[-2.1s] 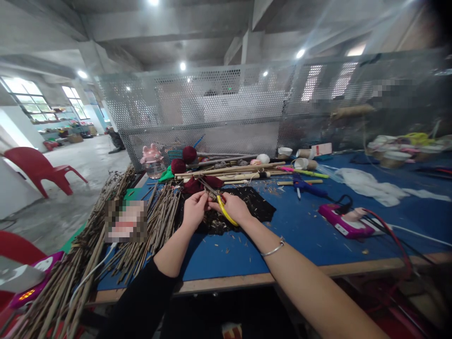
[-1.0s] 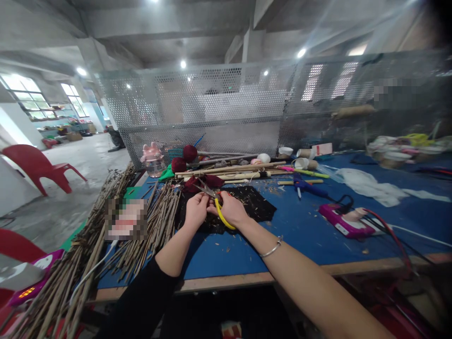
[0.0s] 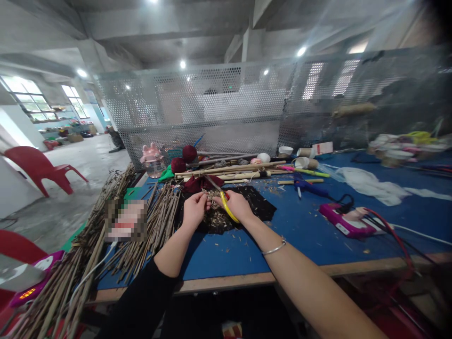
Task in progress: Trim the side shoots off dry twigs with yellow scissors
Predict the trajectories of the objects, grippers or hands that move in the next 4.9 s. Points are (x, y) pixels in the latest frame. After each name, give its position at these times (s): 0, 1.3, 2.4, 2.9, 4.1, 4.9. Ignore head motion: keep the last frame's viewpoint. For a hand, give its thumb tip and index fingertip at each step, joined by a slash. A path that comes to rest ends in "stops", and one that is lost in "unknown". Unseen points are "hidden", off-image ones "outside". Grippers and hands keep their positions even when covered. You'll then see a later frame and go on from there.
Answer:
yellow and red scissors: (222, 195) (227, 193) (226, 201) (225, 203) stops
left hand: (208, 194)/(209, 194) (209, 191)/(212, 195) (215, 198)/(218, 202) (215, 198)/(219, 201) (212, 196)/(215, 201) (214, 198)/(217, 204)
right hand: (216, 199)/(225, 201) (221, 205)/(225, 196) (218, 216)/(224, 196) (217, 216)/(224, 205) (218, 212)/(226, 208) (217, 219)/(226, 208)

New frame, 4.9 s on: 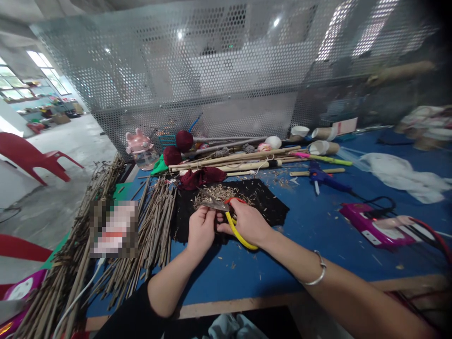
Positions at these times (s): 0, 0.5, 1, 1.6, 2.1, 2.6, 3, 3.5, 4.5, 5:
yellow and red scissors: (227, 210) (226, 210) (231, 205) (230, 208) (228, 209) (228, 210) (228, 209) (227, 208) (229, 209) (244, 191)
right hand: (219, 228)/(230, 212) (219, 224)/(231, 215) (223, 219)/(234, 210) (223, 221)/(232, 212) (221, 230)/(227, 211) (221, 224)/(234, 218) (222, 220)/(234, 218) (221, 229)/(231, 211) (222, 223)/(234, 215) (234, 198)/(246, 198)

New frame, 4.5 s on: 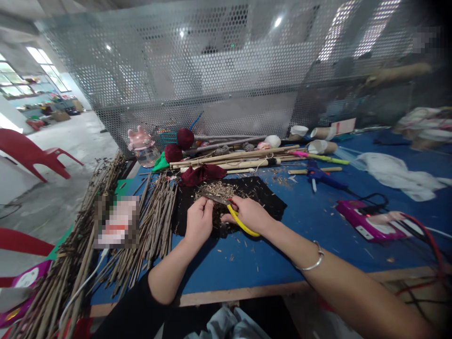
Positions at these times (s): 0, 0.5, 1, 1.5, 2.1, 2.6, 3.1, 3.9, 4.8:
yellow and red scissors: (228, 204) (243, 187) (241, 188) (241, 188) (241, 188) stops
left hand: (212, 200)/(215, 209) (214, 199)/(216, 200) (137, 240)/(137, 232) (135, 236)/(140, 226) (145, 232)/(146, 228) (137, 223)/(141, 219) (142, 221)/(144, 219) (149, 221)/(152, 221) (172, 216)/(170, 202)
right hand: (221, 218)/(233, 210) (233, 194)/(245, 194) (235, 194)/(245, 195) (235, 196)/(244, 196) stops

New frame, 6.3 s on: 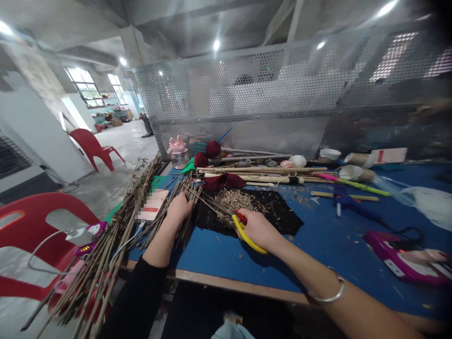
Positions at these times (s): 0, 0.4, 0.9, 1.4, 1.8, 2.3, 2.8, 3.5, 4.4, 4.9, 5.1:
yellow and red scissors: (234, 218) (295, 247) (273, 220) (272, 186) (291, 184) (287, 191) (292, 192) (281, 192) (250, 213) stops
long thin dry twig: (213, 209) (239, 226) (233, 209) (220, 191) (222, 195) (224, 197) (225, 186) (237, 211) (221, 205) (221, 209) (221, 209)
left hand: (193, 201)/(188, 196) (192, 193)/(187, 186) (230, 193)/(233, 199) (223, 191)/(225, 200) (227, 197)/(224, 207) (230, 195)/(229, 211) (225, 192)/(228, 200) (227, 190)/(228, 197) (223, 189)/(224, 197) (229, 194)/(229, 205) (230, 195)/(229, 206)
right hand: (239, 227)/(239, 226) (276, 262)/(283, 255) (257, 235)/(264, 230) (263, 206)/(267, 201) (274, 188)/(277, 191) (267, 193)/(269, 196) (271, 194)/(276, 194) (262, 196)/(265, 197) (264, 202)/(249, 232) (266, 200)/(249, 229) (264, 199)/(254, 228)

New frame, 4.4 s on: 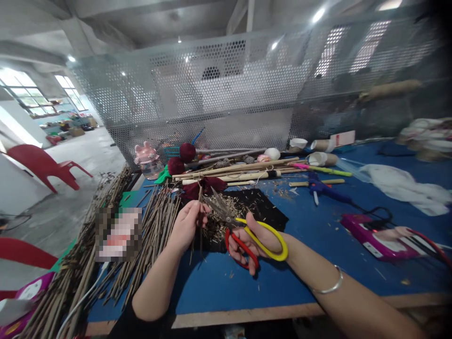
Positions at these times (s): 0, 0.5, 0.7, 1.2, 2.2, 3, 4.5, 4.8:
yellow and red scissors: (234, 225) (234, 222) (234, 221) (233, 221) (232, 218) (257, 193) (232, 197) (227, 202)
long thin dry twig: (201, 221) (201, 228) (201, 228) (201, 230) (203, 235) (207, 206) (208, 230) (207, 227)
left hand: (200, 202)/(203, 211) (208, 207)/(209, 220) (209, 208)/(210, 221) (209, 208)/(209, 220) (211, 209)/(210, 223) (213, 203)/(210, 202) (214, 207)/(211, 213) (210, 206)/(209, 210)
right hand: (247, 210)/(236, 249) (249, 208)/(236, 245) (247, 207)/(241, 242) (232, 214)/(242, 238) (242, 202)/(235, 232) (241, 196)/(248, 202) (225, 206)/(235, 209) (220, 216)/(229, 205)

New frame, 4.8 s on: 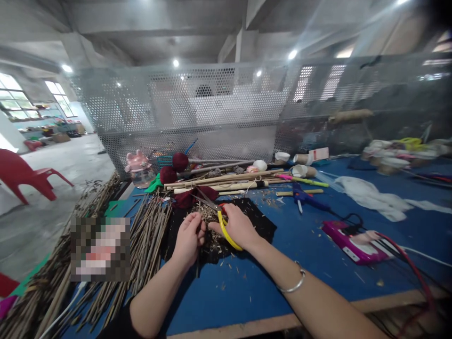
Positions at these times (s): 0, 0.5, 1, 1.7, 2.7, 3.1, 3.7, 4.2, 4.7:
long thin dry twig: (198, 237) (202, 233) (208, 242) stops
left hand: (203, 215)/(201, 219) (207, 219)/(211, 220) (209, 220)/(212, 217) (208, 219)/(211, 220) (207, 218)/(208, 215) stops
right hand: (211, 226)/(221, 215) (210, 232)/(218, 216) (209, 233)/(220, 224) (209, 233)/(218, 218) (209, 232)/(218, 226) (208, 233)/(217, 222) (209, 233)/(217, 221) (207, 233)/(217, 227) (208, 235)/(217, 221)

